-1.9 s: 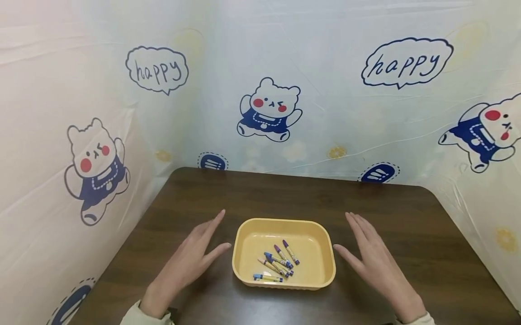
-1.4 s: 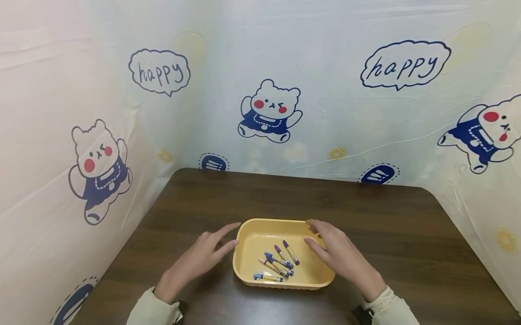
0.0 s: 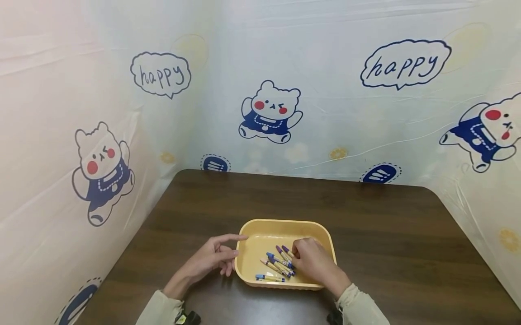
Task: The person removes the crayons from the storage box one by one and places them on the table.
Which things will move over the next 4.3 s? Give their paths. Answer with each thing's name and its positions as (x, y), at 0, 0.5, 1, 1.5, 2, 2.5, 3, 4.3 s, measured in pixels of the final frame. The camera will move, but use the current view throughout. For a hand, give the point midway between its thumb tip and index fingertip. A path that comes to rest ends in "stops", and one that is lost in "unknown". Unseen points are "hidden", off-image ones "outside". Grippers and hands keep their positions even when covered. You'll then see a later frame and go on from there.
dark violet crayon: (290, 254) (294, 245) (300, 239) (316, 238) (334, 242) (340, 250) (338, 259) hidden
right hand: (288, 259) (290, 250) (297, 245) (314, 245) (329, 247) (335, 252) (333, 263) (322, 247)

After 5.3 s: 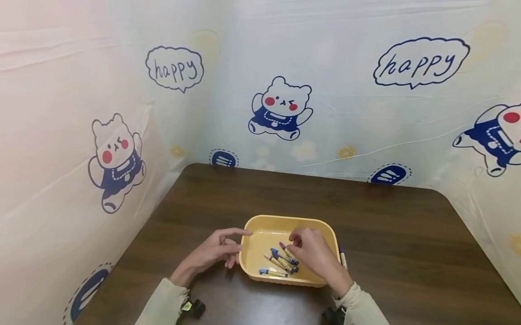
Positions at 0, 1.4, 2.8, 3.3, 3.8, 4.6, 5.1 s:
purple crayon: (287, 252) (287, 253) (298, 232) (308, 225) (330, 232) (354, 256) (349, 258)
right hand: (283, 246) (284, 257) (292, 238) (300, 228) (322, 235) (346, 256) (343, 259)

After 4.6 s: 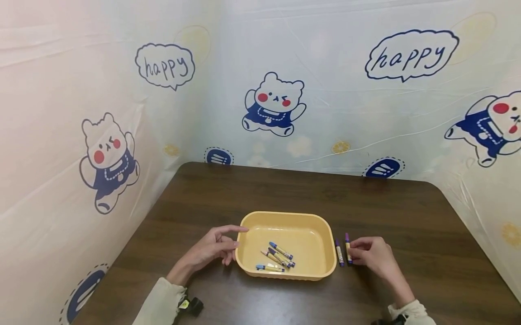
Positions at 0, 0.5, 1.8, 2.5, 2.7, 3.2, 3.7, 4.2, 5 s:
dark blue crayon: (278, 255) (278, 255) (278, 255) (278, 255) (278, 255) (278, 255) (276, 253) (276, 253) (289, 238)
right hand: (341, 250) (338, 253) (335, 241) (309, 232) (295, 235) (273, 247) (273, 258) (273, 256) (283, 242)

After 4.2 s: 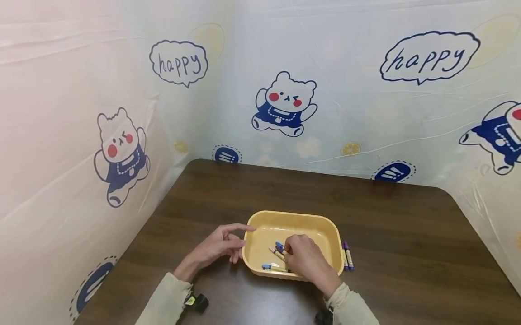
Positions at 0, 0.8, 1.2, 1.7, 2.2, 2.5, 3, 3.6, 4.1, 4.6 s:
dark blue crayon: (283, 254) (297, 239) (308, 235) (321, 238) (339, 242) (356, 246) (354, 256) stops
right hand: (280, 256) (290, 242) (300, 238) (316, 241) (331, 245) (347, 244) (348, 255) (348, 255) (347, 256) (344, 250)

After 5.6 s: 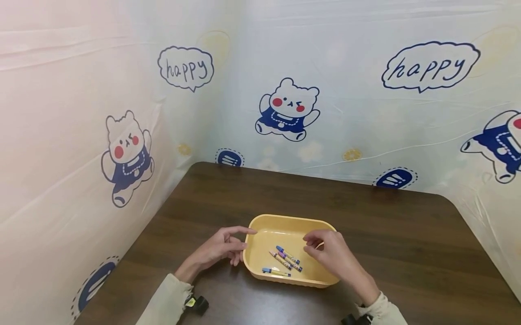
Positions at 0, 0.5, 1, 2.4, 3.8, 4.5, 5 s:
light blue crayon: (276, 272) (276, 272) (277, 273) (291, 237) (333, 238) (362, 253) (357, 260)
right hand: (296, 246) (272, 265) (275, 275) (288, 243) (326, 243) (355, 255) (352, 263)

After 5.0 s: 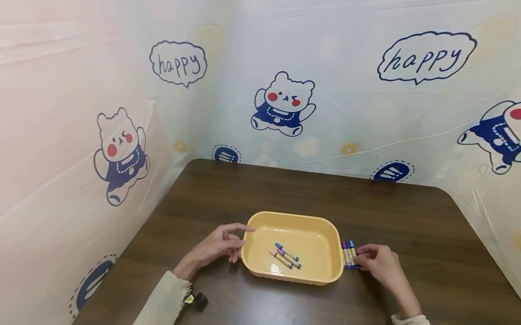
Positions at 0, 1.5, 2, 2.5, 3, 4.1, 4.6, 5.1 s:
peach crayon: (281, 259) (281, 259) (281, 259) (281, 259) (281, 259) (277, 265) (281, 258) (302, 238)
right hand: (349, 257) (343, 243) (320, 238) (295, 236) (271, 269) (275, 280) (278, 259) (281, 240)

